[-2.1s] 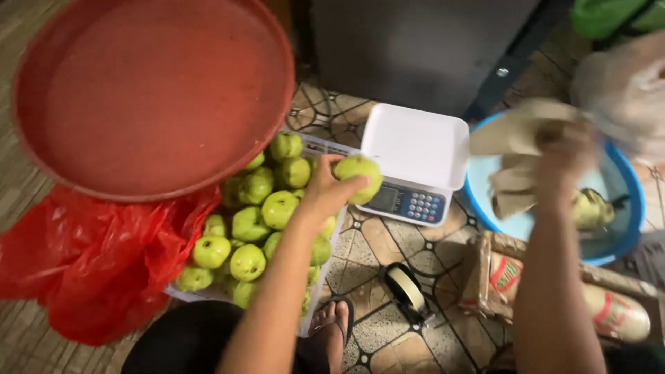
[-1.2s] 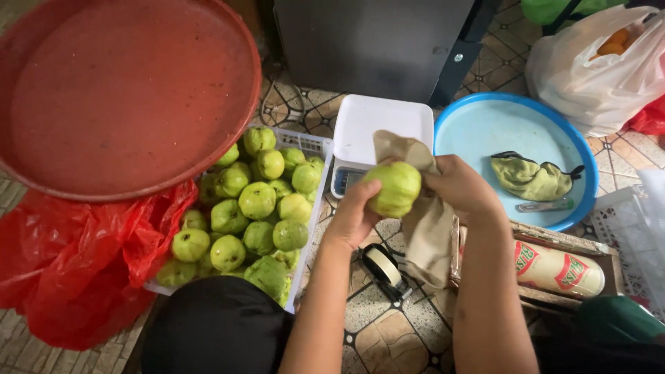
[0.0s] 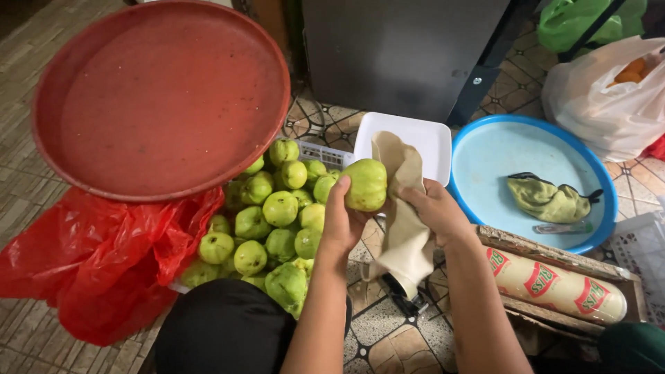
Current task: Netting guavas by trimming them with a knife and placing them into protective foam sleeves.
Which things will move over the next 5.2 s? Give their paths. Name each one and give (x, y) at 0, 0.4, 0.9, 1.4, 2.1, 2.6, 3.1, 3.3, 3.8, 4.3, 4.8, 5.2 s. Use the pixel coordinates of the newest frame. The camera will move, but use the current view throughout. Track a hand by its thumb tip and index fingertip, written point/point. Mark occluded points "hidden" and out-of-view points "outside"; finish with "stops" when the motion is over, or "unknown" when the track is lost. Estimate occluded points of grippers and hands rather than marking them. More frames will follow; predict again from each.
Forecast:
green guava: (365, 185) (329, 177) (333, 179) (361, 193) (400, 211) (376, 189) (411, 217) (402, 204) (411, 208) (395, 205) (409, 215) (419, 223)
beige cloth: (403, 213) (393, 222) (413, 186) (331, 151) (399, 171) (365, 150) (385, 177) (393, 161) (405, 167) (398, 160) (356, 168) (413, 175)
left hand: (349, 172)/(364, 172) (318, 159)/(322, 168) (344, 166)/(318, 160) (355, 179)/(350, 161) (399, 195)/(401, 187) (382, 180)/(381, 169) (417, 207)/(414, 187) (393, 179)/(387, 197) (419, 193)/(413, 188) (380, 179)/(393, 184) (375, 183)/(385, 186) (421, 198)/(429, 205)
right hand: (398, 191)/(396, 194) (437, 221)/(451, 231) (471, 167)/(449, 174) (352, 204)/(346, 185) (409, 177)/(416, 170) (399, 182)/(400, 168) (408, 174)/(407, 171) (419, 161)/(420, 165) (427, 164)/(431, 162) (428, 175)/(421, 168) (371, 188)/(378, 181) (425, 187)/(422, 180)

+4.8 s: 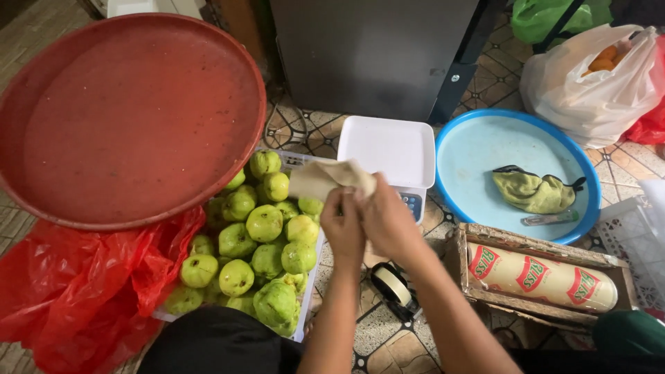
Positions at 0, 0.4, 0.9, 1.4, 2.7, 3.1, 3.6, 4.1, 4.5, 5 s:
green guava: (391, 222) (403, 228) (403, 212) hidden (377, 216) (384, 219) (357, 203) (370, 205) (393, 215) (365, 200)
beige cloth: (332, 179) (394, 179) (400, 165) (353, 176) (371, 186) (388, 184) (362, 171) (347, 177) (372, 183) (362, 179)
left hand: (354, 191)/(365, 193) (401, 205)/(410, 212) (389, 192)/(392, 184) (369, 193)/(378, 192) (355, 196)/(375, 196) (355, 200)/(375, 195) (321, 193)/(344, 190) (369, 183)/(365, 194) (381, 199)/(387, 198) (367, 188)/(372, 189)
right hand: (349, 198)/(357, 189) (407, 190)/(404, 183) (434, 160)/(438, 165) (358, 191)/(370, 178) (406, 173)/(396, 183) (419, 176)/(417, 175) (407, 181)/(391, 186) (381, 177)/(371, 169) (411, 171)/(416, 174) (373, 197)/(381, 177)

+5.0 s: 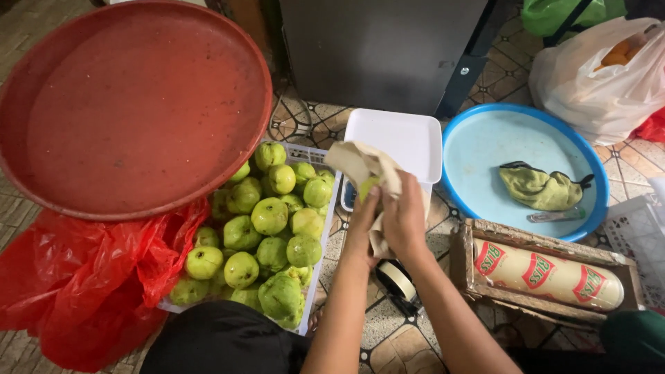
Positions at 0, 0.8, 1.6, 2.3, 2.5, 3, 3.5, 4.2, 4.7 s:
green guava: (371, 192) hidden hidden hidden (406, 210) (412, 210) (384, 193) (372, 182) (375, 193)
beige cloth: (369, 171) (383, 191) (368, 188) (379, 171) (393, 173) (421, 198) (391, 176) (437, 167) (375, 166)
left hand: (374, 180)/(378, 182) (404, 226)/(399, 199) (416, 239)/(399, 196) (423, 226)/(415, 187) (416, 238)/(409, 186) (439, 239)/(408, 188) (389, 190)/(387, 183) (349, 177)/(372, 182) (391, 186)/(382, 183)
right hand: (380, 190)/(388, 169) (380, 208)/(379, 182) (387, 196)/(393, 188) (394, 190)/(407, 181) (407, 179)/(411, 180) (423, 175)/(415, 178) (434, 187)/(413, 193) (466, 166)/(451, 183) (390, 192)/(379, 161)

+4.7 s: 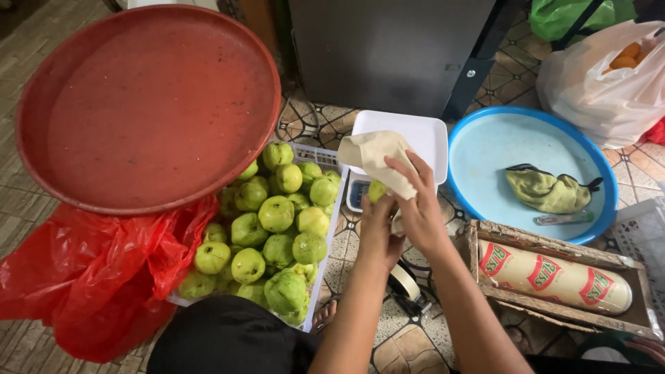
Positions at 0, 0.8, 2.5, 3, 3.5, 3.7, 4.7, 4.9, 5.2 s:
green guava: (380, 191) (397, 217) hidden hidden hidden (379, 212) (346, 266) (347, 254) (357, 250)
beige cloth: (380, 161) (383, 184) (551, 283) stops
white foam net sleeve: hidden hidden hidden hidden outside (636, 158) (390, 207) (388, 195) (388, 187)
left hand: (397, 184)/(387, 181) (412, 246)/(391, 202) unknown
right hand: (395, 190)/(385, 159) (390, 195)/(397, 186) outside outside outside (640, 188)/outside (435, 207)/(424, 170) (444, 187)/(440, 167) (394, 206)/(401, 173)

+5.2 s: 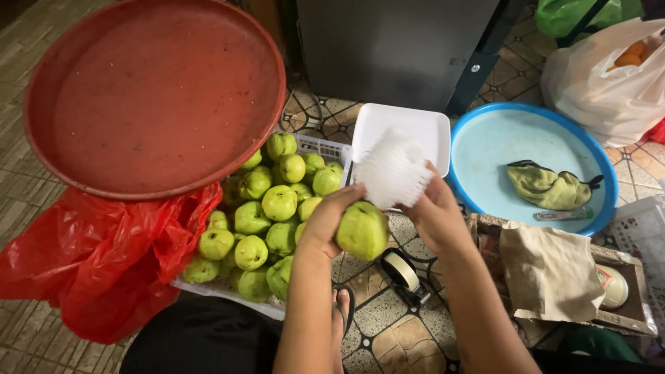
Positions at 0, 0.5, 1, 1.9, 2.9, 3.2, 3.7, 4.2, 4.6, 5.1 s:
green guava: (363, 231) (359, 240) (368, 231) (374, 233) (363, 238) (371, 254) (375, 255) (380, 243) stops
white foam net sleeve: (393, 171) (391, 192) (403, 192) (414, 202) (424, 193) (444, 194) (423, 205) (414, 202) (422, 202) (432, 191)
left hand: (370, 187)/(375, 186) (379, 202)/(377, 193) (384, 194)/(383, 188) (389, 193)/(391, 192) (377, 202)/(387, 206) (398, 224)/(406, 207) (400, 218)/(402, 206) (394, 209)/(400, 193) (392, 204)/(388, 201) (399, 199)/(395, 202)
right hand: (398, 189)/(405, 159) (388, 213)/(383, 163) (431, 205)/(425, 178) (430, 197)/(425, 176) (472, 170)/(465, 163) (465, 173)/(463, 160) (441, 184)/(439, 168) (435, 193)/(416, 184) (428, 197)/(417, 192) (422, 204)/(412, 198)

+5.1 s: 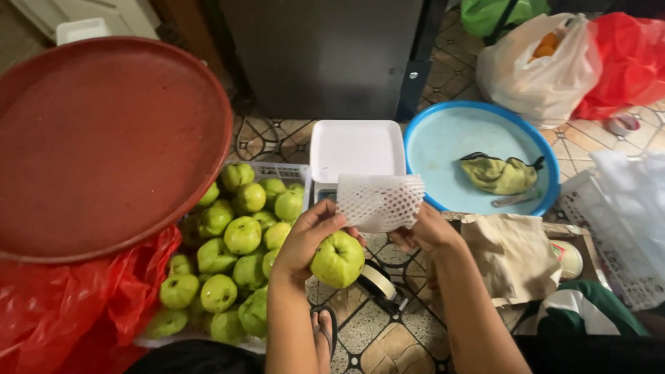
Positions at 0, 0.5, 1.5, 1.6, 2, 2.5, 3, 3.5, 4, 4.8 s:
green guava: (337, 259) (342, 266) (330, 200) (340, 197) (358, 202) (360, 208) (375, 213) (374, 214) (351, 225) (340, 210)
white foam net sleeve: (379, 203) (370, 208) (382, 219) (379, 219) (385, 216) (383, 217) (373, 214) (372, 215) (351, 224) (340, 209)
left hand: (347, 217)/(344, 221) (360, 232)/(363, 228) (314, 181)/(327, 187) (338, 183)/(334, 184) (363, 210)/(334, 202) (357, 226)/(346, 232) (337, 217)/(323, 226) (345, 216)/(336, 213) (317, 202)/(314, 204) (304, 219)/(289, 237)
right hand: (374, 216)/(364, 212) (383, 217)/(373, 221) (366, 234)/(348, 214) (360, 233)/(343, 214) (353, 229)/(343, 208) (362, 231)/(354, 211) (371, 224)/(365, 205) (388, 215)/(381, 200) (359, 237)/(358, 203) (363, 220)/(353, 206)

